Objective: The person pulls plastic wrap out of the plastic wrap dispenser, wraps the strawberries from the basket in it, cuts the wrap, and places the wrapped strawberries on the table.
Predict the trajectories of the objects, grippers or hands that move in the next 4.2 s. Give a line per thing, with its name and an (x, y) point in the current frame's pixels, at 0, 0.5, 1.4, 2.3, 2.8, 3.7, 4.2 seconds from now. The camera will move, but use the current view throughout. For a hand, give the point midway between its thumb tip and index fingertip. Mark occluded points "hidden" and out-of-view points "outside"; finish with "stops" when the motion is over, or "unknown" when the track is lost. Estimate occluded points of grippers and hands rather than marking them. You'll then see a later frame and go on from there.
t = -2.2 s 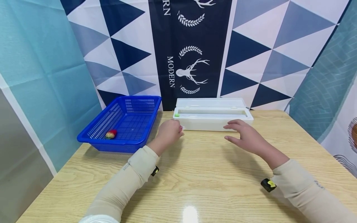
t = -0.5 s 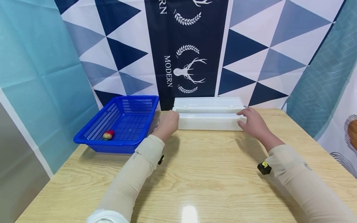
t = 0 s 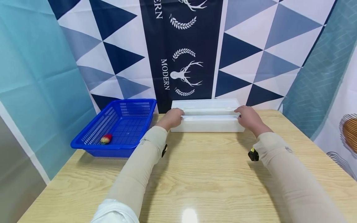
left hand: (188, 117) (189, 119) (189, 116) (188, 112) (182, 113) stops
right hand: (243, 114) (242, 117) (235, 116) (230, 116) (244, 114) (240, 110) (239, 113)

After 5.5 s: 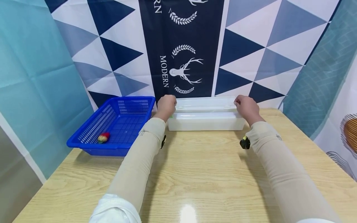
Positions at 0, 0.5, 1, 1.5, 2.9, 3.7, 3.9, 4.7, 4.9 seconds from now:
clear plastic wrap sheet: (206, 108) (206, 105) (207, 104) (206, 101) (208, 95) (208, 91) (208, 90) (208, 87) (208, 85)
left hand: (181, 105) (178, 103) (177, 98) (177, 93) (176, 82) (180, 71) (180, 69) (178, 59) (178, 57)
right hand: (241, 104) (243, 100) (244, 95) (245, 90) (250, 78) (250, 70) (251, 68) (255, 58) (255, 56)

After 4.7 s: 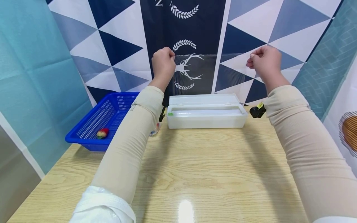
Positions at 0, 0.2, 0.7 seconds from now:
left hand: (179, 55) (179, 52) (179, 46)
right hand: (257, 54) (258, 52) (261, 46)

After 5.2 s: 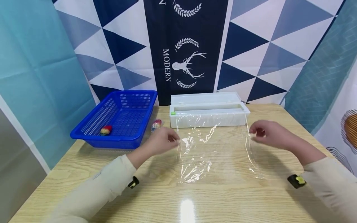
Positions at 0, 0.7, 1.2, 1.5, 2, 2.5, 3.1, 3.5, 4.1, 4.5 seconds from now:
left hand: (184, 143) (179, 115) (178, 116) (176, 115) (175, 109) (159, 115) (142, 117) (133, 118) (119, 121) (113, 121)
right hand: (257, 137) (254, 108) (254, 110) (253, 111) (246, 116) (236, 124) (227, 134) (225, 137) (224, 141) (221, 143)

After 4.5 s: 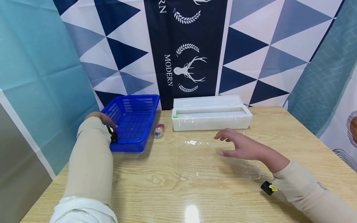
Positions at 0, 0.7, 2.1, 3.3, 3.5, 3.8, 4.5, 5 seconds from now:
red strawberry with green stem: hidden hidden (133, 115) (157, 117) (166, 122) (181, 130) (216, 155) (221, 162)
left hand: (116, 125) (123, 127) (142, 114) (165, 122) (175, 126) (190, 133) (220, 157) (226, 163)
right hand: (223, 146) (222, 148) (223, 153) (225, 157) (226, 157) (228, 155) (233, 153) (235, 155)

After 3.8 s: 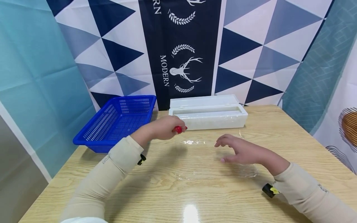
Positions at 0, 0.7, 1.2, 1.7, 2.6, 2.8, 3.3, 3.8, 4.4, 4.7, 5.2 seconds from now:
red strawberry with green stem: (177, 129) (212, 153) (217, 160) stops
left hand: (186, 132) (216, 155) (222, 162) (222, 163) (191, 176) (183, 180) (181, 181) (180, 179) (179, 175) (179, 173) (179, 162)
right hand: (224, 153) (229, 152) (231, 153) (232, 153) (251, 178) (256, 180) (258, 178) (260, 176) (261, 176) (261, 170) (260, 158)

